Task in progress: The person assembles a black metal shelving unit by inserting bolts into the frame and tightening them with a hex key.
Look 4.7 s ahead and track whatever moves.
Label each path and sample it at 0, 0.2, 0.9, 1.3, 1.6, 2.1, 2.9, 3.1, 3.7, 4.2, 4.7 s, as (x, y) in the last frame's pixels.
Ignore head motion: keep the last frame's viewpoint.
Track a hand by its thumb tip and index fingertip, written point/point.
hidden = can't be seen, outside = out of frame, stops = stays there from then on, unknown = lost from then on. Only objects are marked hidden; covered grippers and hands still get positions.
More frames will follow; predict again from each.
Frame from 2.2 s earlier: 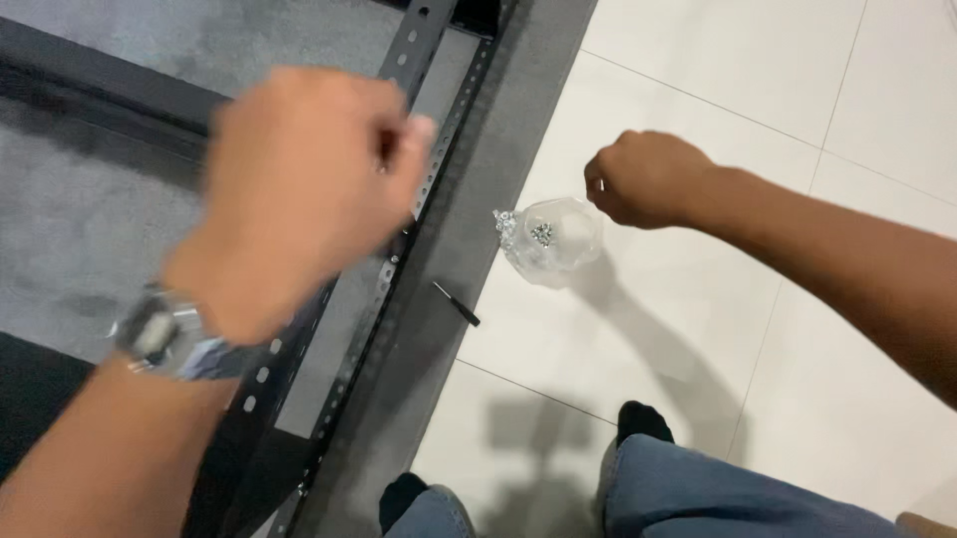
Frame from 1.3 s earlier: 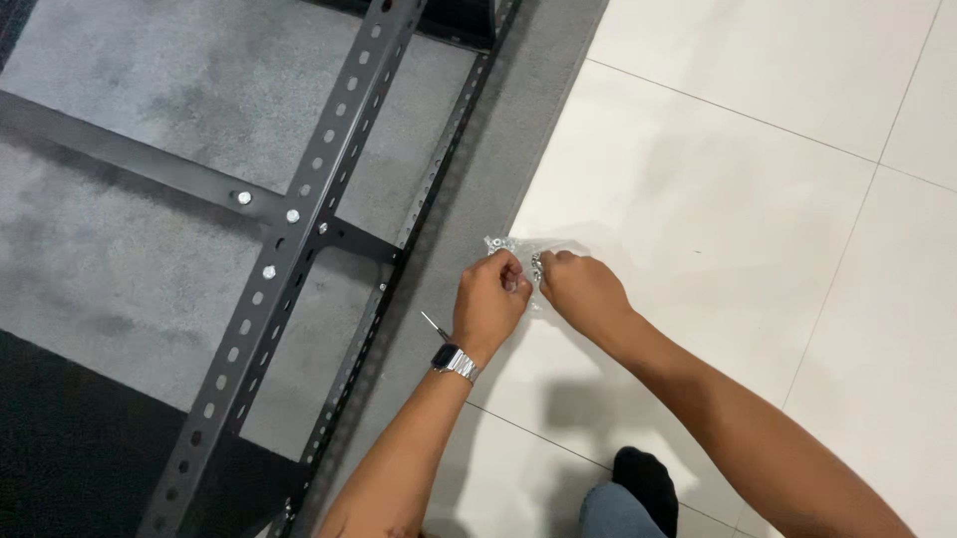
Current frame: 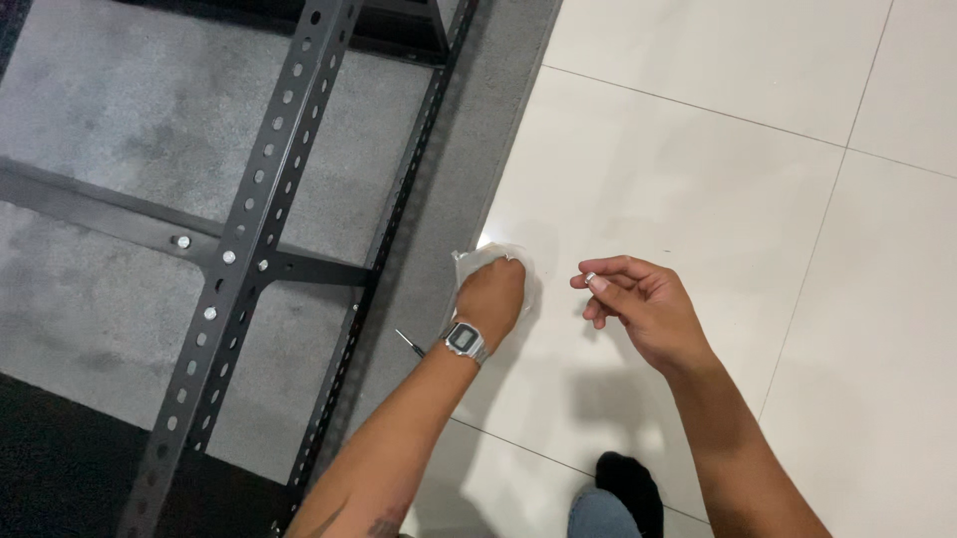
small silver bolt: (589, 278) (579, 268) (428, 269) (347, 269) (329, 264) (303, 276) (308, 262) (312, 259) (311, 260) (322, 251) (323, 249)
small silver nut: hidden hidden hidden hidden hidden hidden hidden hidden (293, 314) (311, 301) hidden
left hand: (502, 279)/(504, 290) (500, 288)/(505, 286) (121, 298)/(111, 279) (229, 320)/(246, 306) (257, 305)/(292, 306) (270, 310)/(250, 329) (266, 280)/(243, 308) (258, 281)/(240, 310) (294, 321)/(316, 319) (313, 305)/(309, 291) (280, 301)/(293, 311)
right hand: (593, 285)/(583, 268) (587, 271)/(577, 258) (325, 237)/(328, 243) (352, 279)/(347, 268) (336, 276)/(336, 258) (305, 286)/(309, 266) (308, 268)/(316, 255) (310, 266)/(315, 233) (305, 263)/(318, 246) (311, 254)/(326, 239) (313, 254)/(329, 240)

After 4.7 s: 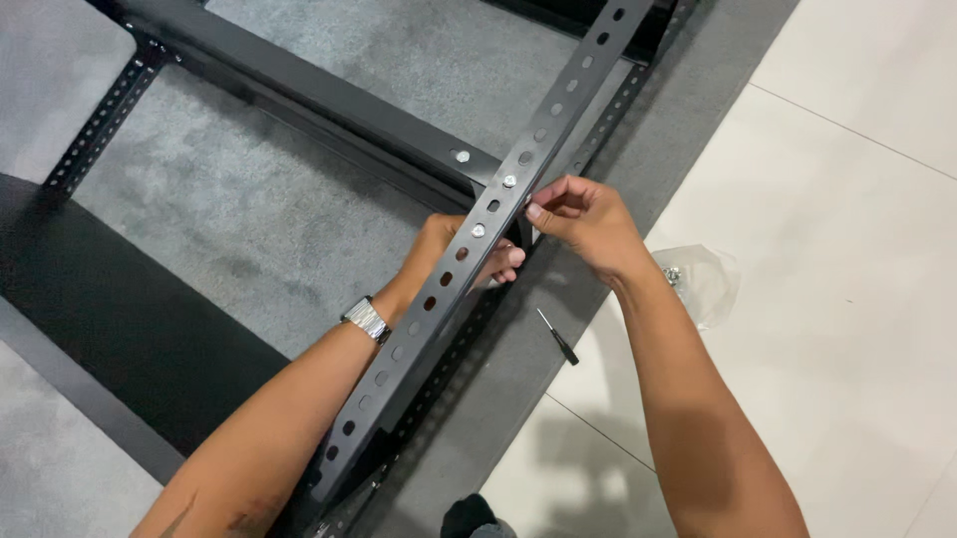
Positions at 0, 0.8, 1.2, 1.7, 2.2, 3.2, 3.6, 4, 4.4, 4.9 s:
left hand: (515, 245)/(502, 260) (520, 258)/(513, 257) (519, 262)/(506, 260) (496, 204)/(492, 202) (493, 213)/(469, 220) (513, 215)/(505, 220) (504, 214)/(500, 218) (503, 216)/(497, 220) (517, 220)/(511, 225) (507, 206)/(500, 214)
right hand: (522, 211)/(533, 203) (528, 206)/(541, 204) (530, 225)/(531, 212) (522, 220)/(537, 226) (523, 216)/(532, 238) (523, 219)/(529, 234) stops

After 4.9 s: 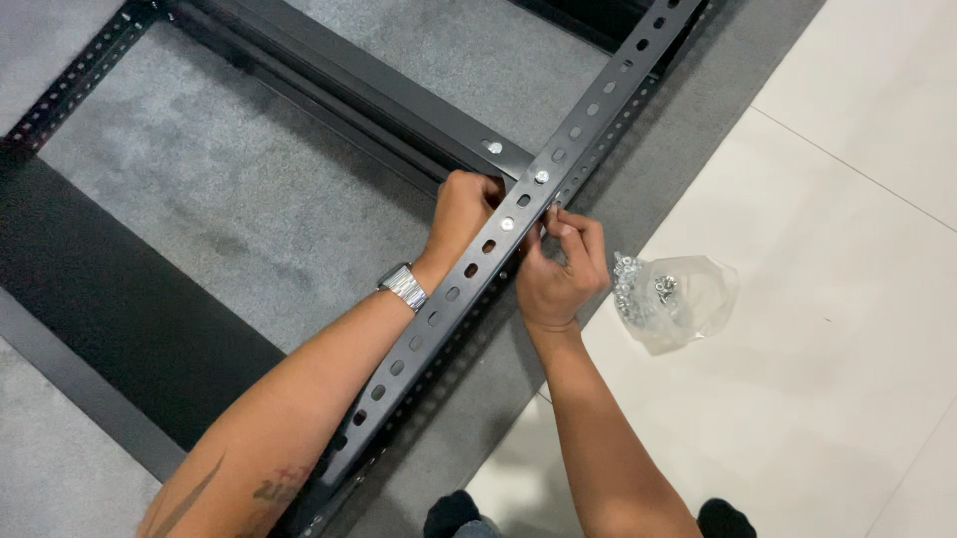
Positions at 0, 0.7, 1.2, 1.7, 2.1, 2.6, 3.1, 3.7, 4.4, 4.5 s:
left hand: (516, 200)/(508, 209) (521, 207)/(510, 216) (523, 212)/(508, 224) (516, 212)/(488, 225) (519, 212)/(496, 221) (517, 227)/(511, 225) (517, 223)/(507, 223) (523, 222)/(504, 220) (526, 206)/(518, 214) (525, 206)/(517, 212)

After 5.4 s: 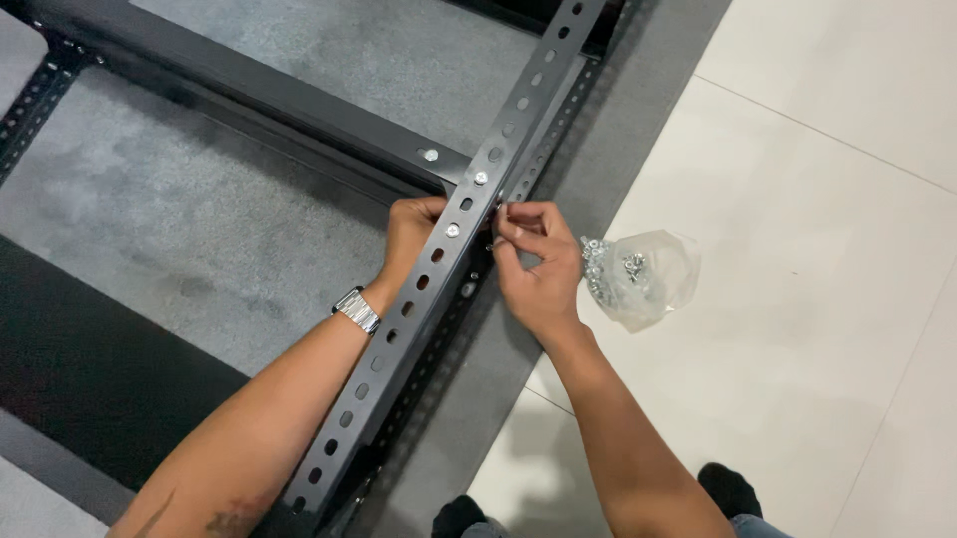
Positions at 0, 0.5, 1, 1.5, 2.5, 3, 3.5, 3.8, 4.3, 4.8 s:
left hand: (473, 219)/(476, 219) (475, 214)/(474, 218) (471, 208)/(475, 208) (468, 211)/(471, 213) (464, 207)/(463, 200) (464, 210)/(463, 205) (464, 209)/(464, 205) (466, 207)/(467, 208) (471, 209)/(475, 207) (473, 210)/(475, 210)
right hand: (508, 231)/(497, 215) (496, 208)/(505, 198) (489, 195)/(495, 194) (483, 198)/(490, 199) (490, 196)/(497, 194) (490, 194)/(496, 193) (489, 196)/(494, 194) (491, 192)/(495, 192) stops

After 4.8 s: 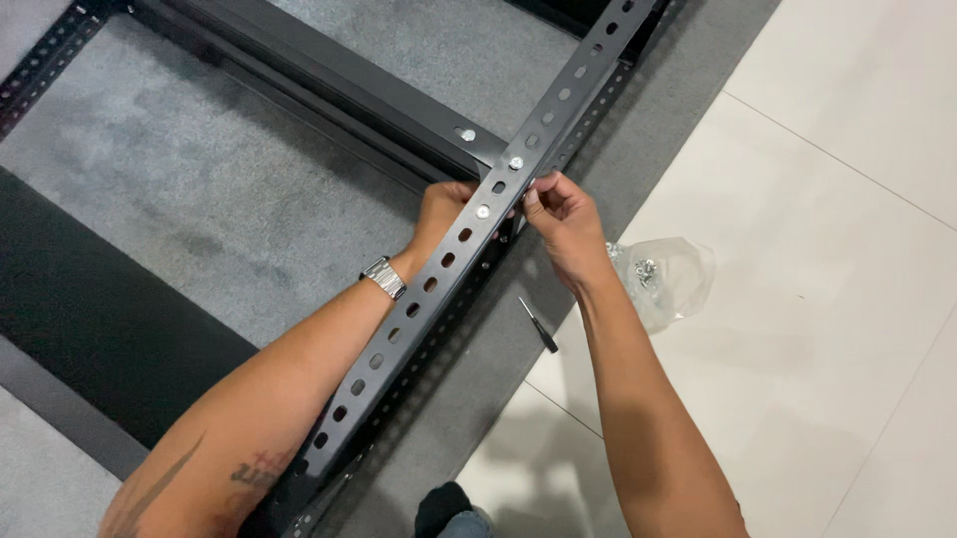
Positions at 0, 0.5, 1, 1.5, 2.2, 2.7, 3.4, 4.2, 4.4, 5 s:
small black-handled screwdriver: (540, 327) (540, 327) (540, 327) (537, 318) (576, 232) (566, 225) (558, 222) (553, 300) (540, 306) (535, 320)
left hand: (494, 202)/(495, 203) (509, 193)/(506, 197) (503, 203)/(474, 208) (504, 206)/(484, 211) (502, 206)/(504, 214) (532, 209)/(535, 203) (529, 205)/(537, 200) (522, 217)/(500, 214) (519, 209)/(498, 217) (527, 223)/(512, 225)
right hand: (522, 186)/(524, 185) (526, 187)/(529, 189) (530, 189)/(535, 190) (512, 315)/(531, 303) (564, 232)/(564, 228) (560, 218)/(558, 216) (555, 213)/(551, 236) (553, 291)/(556, 294) (539, 290)/(542, 280) (558, 198)/(542, 207)

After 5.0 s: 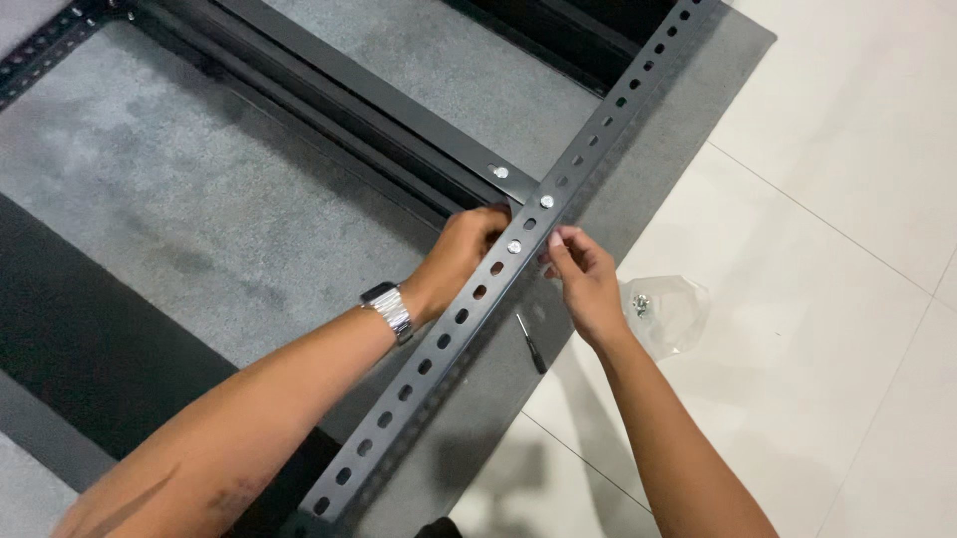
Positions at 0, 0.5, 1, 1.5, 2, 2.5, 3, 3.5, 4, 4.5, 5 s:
small black-handled screwdriver: (532, 347) (532, 347) (532, 347) (553, 312) (580, 261) (568, 259) (568, 267) (514, 337) stops
left hand: (531, 251)/(515, 252) (505, 263)/(523, 255) (510, 229)/(510, 240) (518, 228)/(508, 233) (519, 231)/(510, 240) (516, 227)/(512, 236) (516, 228)/(514, 235) (504, 238)/(511, 249) (462, 178)/(468, 216) (633, 290)/(629, 294) (618, 314)/(611, 318)
right hand: (557, 228)/(541, 236) (522, 251)/(544, 225) (541, 226)/(534, 222) (545, 313)/(548, 320) (564, 255)/(562, 267) (562, 255)/(568, 260) (552, 266)/(541, 285) (611, 280)/(620, 277) (634, 310)/(632, 313) (675, 325)/(674, 327) (746, 339)/(725, 329)

